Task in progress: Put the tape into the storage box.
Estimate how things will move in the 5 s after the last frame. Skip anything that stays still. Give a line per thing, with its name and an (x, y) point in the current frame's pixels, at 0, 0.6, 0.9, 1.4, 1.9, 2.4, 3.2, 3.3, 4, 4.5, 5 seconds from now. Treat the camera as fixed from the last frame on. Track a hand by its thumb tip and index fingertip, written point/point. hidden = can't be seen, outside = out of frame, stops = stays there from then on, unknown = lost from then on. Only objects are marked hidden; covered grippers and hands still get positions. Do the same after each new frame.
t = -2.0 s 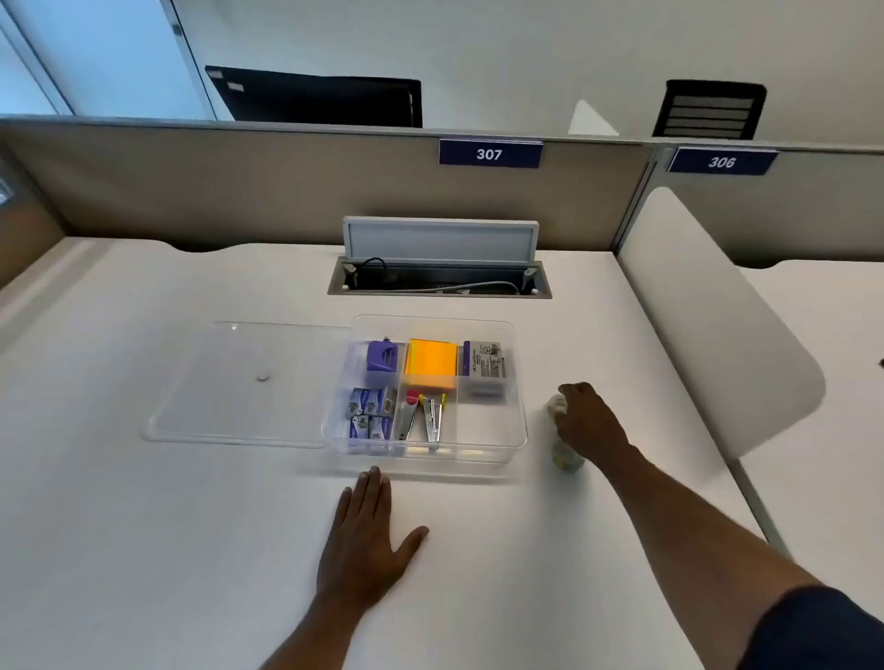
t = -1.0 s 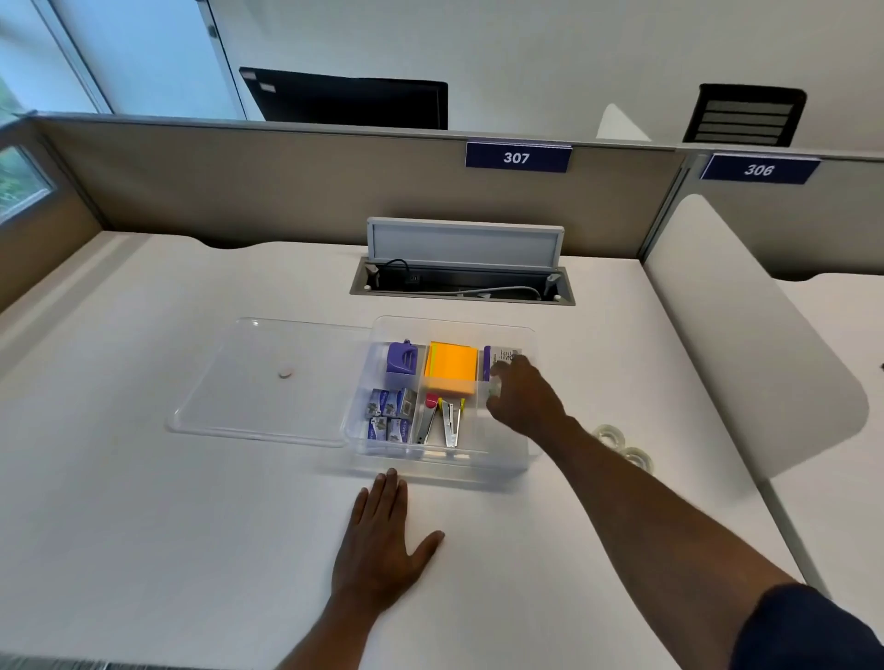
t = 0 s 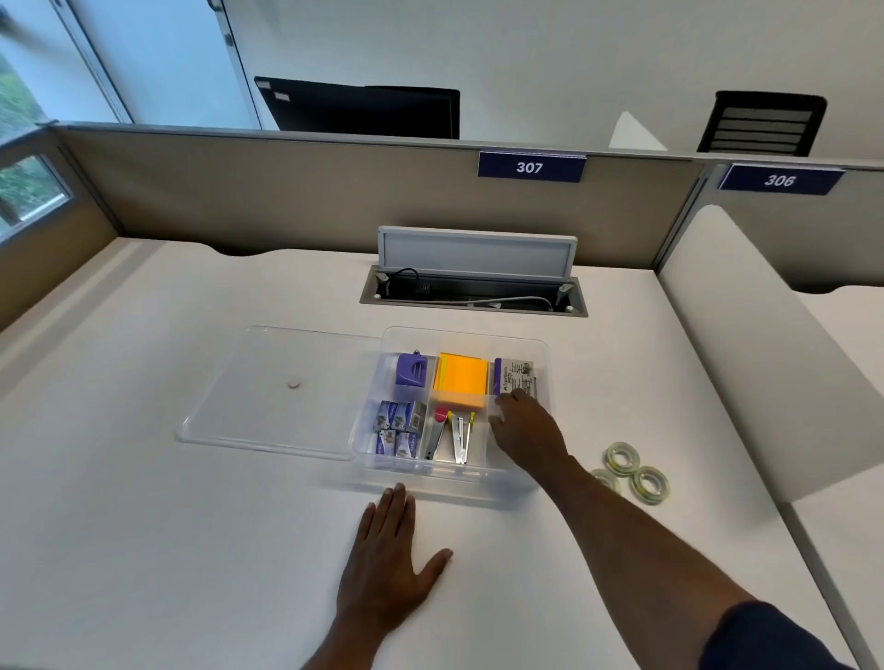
small roll of clear tape: (622, 459) (602, 430) (592, 417) (577, 395) (506, 440) (502, 459) stops
small roll of clear tape: (649, 485) (649, 485) (649, 485) (649, 485) (649, 485) (649, 485) hidden hidden (520, 421) (524, 431) (528, 441)
right hand: (492, 413)/(498, 401) (614, 434)/(615, 426) (611, 462)/(616, 453) (580, 404)/(583, 385) (507, 458)/(501, 434) (539, 401)/(533, 390) (634, 479)/(643, 476) (638, 475)/(646, 471) (517, 435)/(512, 411) (524, 438)/(512, 420) (596, 412)/(592, 394)

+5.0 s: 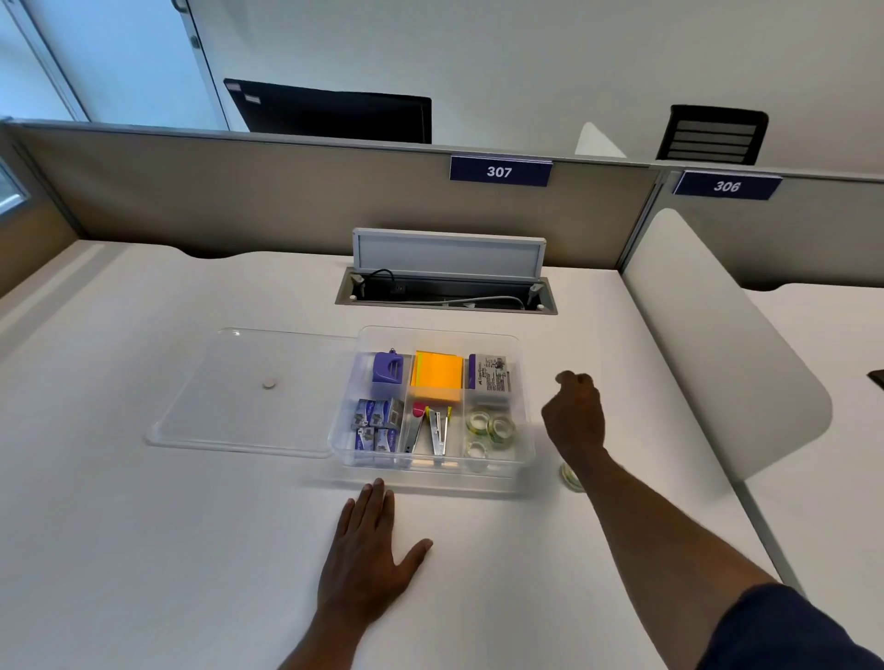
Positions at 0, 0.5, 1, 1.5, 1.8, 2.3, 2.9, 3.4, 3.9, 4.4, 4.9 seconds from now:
small roll of clear tape: (572, 477) (565, 449) (558, 421) (486, 425) (485, 439) (499, 447) hidden hidden hidden hidden hidden
right hand: (565, 400)/(561, 383) (539, 450)/(577, 446) (563, 428)/(564, 413) (486, 440)/(483, 417) (481, 453)/(478, 433) (512, 405)/(504, 398) (490, 420)/(491, 405) (491, 426)/(491, 408) (493, 422)/(492, 407) (475, 419)/(482, 395) (472, 415)/(479, 402)

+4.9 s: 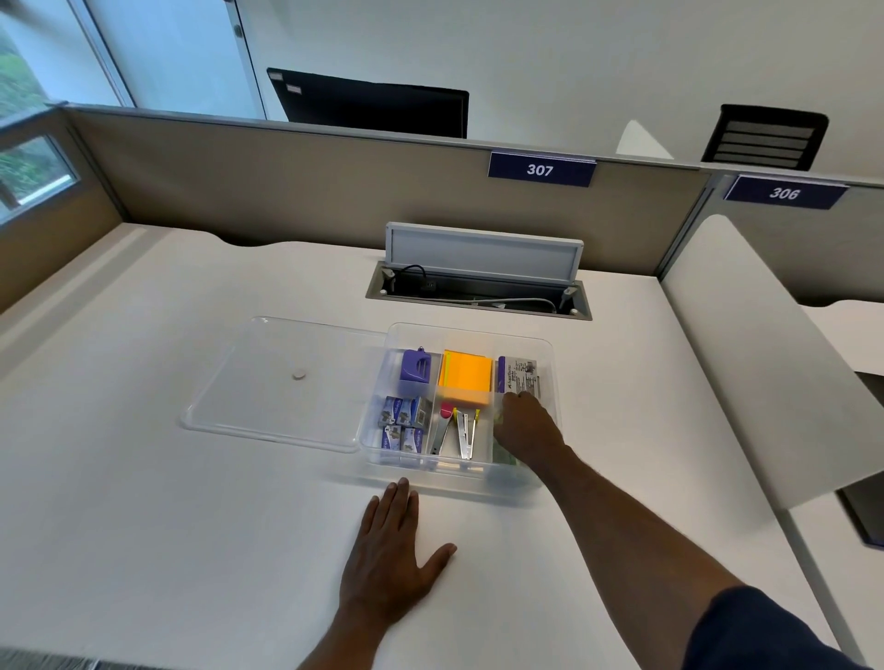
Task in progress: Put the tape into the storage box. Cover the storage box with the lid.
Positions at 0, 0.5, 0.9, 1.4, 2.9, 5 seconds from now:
left hand: (451, 545)/(413, 497) (451, 545)/(412, 491) (447, 543)/(410, 489) (450, 543)/(412, 490) (452, 543)/(411, 487) (248, 394)/(257, 407)
right hand: (498, 419)/(506, 406) (502, 423)/(511, 416) (516, 406)/(527, 400) (492, 449)/(513, 424) (508, 437)/(513, 424) (326, 335)/(337, 328)

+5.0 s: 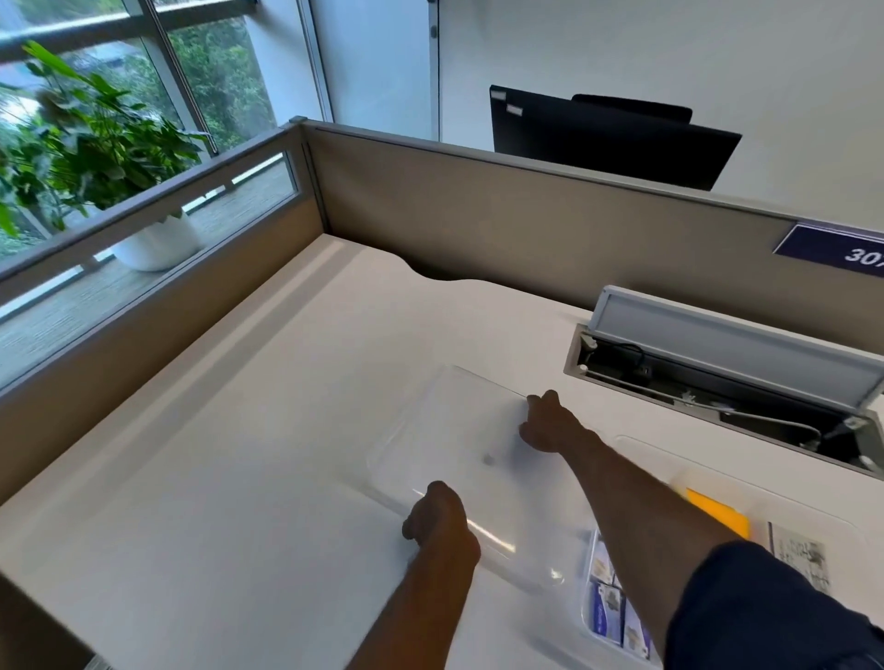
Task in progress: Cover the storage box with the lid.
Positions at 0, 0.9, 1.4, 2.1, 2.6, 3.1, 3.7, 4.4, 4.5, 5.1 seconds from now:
clear plastic lid: (482, 467) (525, 354) (592, 411) (687, 497) (743, 577) (749, 599) (746, 604) (756, 612) (752, 603) (767, 625)
left hand: (442, 491)/(444, 499) (483, 371)/(483, 352) (627, 475)/(614, 441) (564, 460)/(572, 474) (601, 507)/(592, 500) (602, 525)/(593, 503) (602, 532)/(591, 492) (605, 526)/(596, 554) (602, 520)/(590, 551) (601, 550)/(599, 582)
right hand: (526, 424)/(535, 413) (606, 279)/(551, 318) (672, 386)/(660, 377) (798, 485)/(819, 496) outside/(883, 598) outside outside outside outside outside

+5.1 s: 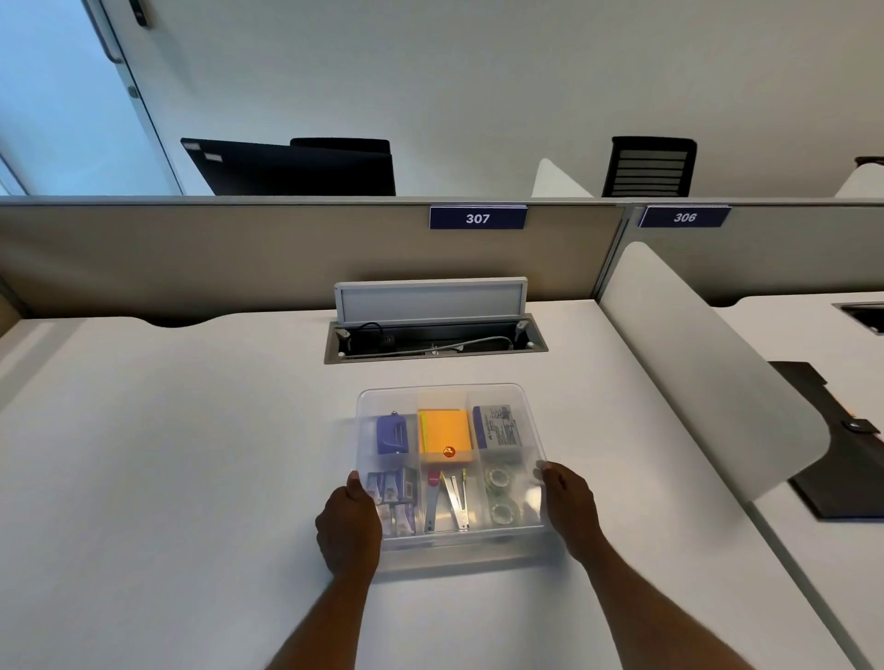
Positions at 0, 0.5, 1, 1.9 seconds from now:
left hand: (345, 473)/(362, 501) (351, 476)/(359, 506) (366, 415)/(362, 435) (358, 394)/(359, 417)
right hand: (545, 470)/(531, 477) (541, 453)/(542, 486) (530, 415)/(529, 408) (516, 392)/(515, 384)

